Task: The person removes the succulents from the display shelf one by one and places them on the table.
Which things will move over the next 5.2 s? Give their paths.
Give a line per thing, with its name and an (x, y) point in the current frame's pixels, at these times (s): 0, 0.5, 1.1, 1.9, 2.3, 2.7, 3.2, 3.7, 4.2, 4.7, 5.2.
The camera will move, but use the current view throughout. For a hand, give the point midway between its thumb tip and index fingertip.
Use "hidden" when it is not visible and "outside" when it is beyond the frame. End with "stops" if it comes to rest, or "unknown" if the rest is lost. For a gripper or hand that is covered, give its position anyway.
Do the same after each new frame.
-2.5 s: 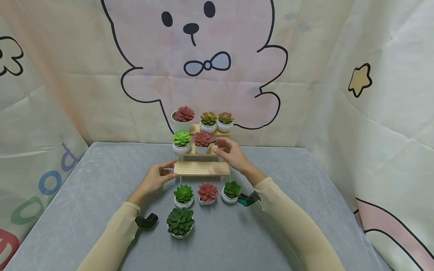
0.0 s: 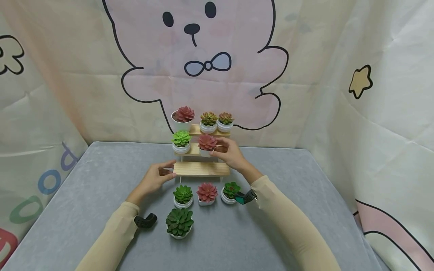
red succulent in square white pot: (207, 145) (208, 147) (209, 155) (211, 172) (213, 183) (210, 197) (211, 216) (208, 224) stops
right hand: (213, 146) (214, 148) (215, 156) (218, 174) (219, 186) (218, 200) (217, 218) (214, 226) (214, 226) (214, 225) (220, 221)

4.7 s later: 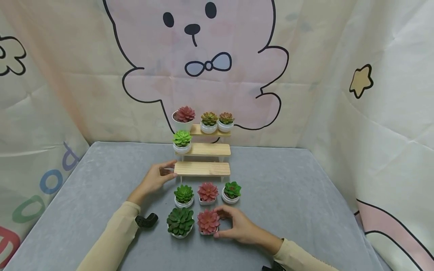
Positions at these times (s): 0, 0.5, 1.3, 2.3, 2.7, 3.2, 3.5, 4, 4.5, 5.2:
right hand: (214, 225) (220, 221) (223, 186) (208, 154) (201, 146) (192, 142) (189, 142) (184, 142) (183, 144) (193, 142)

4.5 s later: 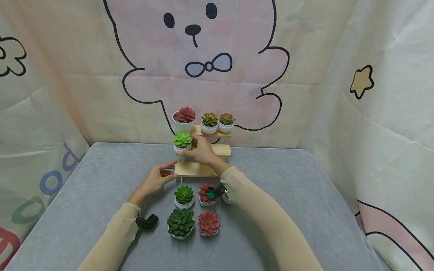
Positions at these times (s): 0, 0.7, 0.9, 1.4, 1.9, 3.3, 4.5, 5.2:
light green succulent in round white pot: (182, 142) (191, 142) (193, 145) (199, 152) (210, 162) (233, 197) (238, 219) (239, 219)
right hand: (184, 145) (194, 143) (196, 146) (202, 154) (211, 165) (233, 200) (240, 223) (240, 223)

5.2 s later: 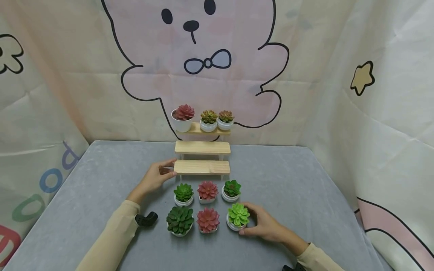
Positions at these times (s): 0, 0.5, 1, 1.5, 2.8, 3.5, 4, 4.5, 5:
right hand: (239, 221) (243, 217) (250, 202) (247, 186) (241, 153) (235, 125) (231, 120) stops

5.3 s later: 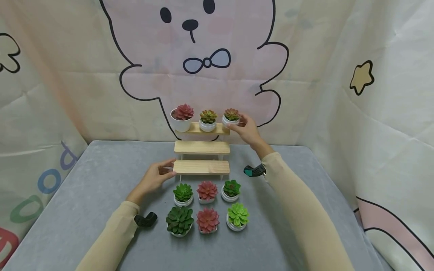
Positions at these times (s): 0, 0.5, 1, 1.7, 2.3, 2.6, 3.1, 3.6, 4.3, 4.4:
orange-brown succulent in round white pot: (231, 118) (235, 122) (240, 132) (245, 152) (248, 167) (249, 173) (251, 183) (253, 187) stops
right hand: (234, 119) (237, 124) (241, 134) (246, 153) (249, 168) (250, 174) (252, 184) (254, 188) stops

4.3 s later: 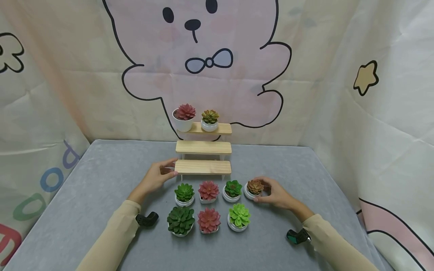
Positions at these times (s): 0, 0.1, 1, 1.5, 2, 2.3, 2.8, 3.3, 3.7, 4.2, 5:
right hand: (256, 191) (256, 190) (261, 172) (254, 160) (249, 153) (245, 148) (236, 137) (230, 126) (225, 122) (220, 121) (214, 121)

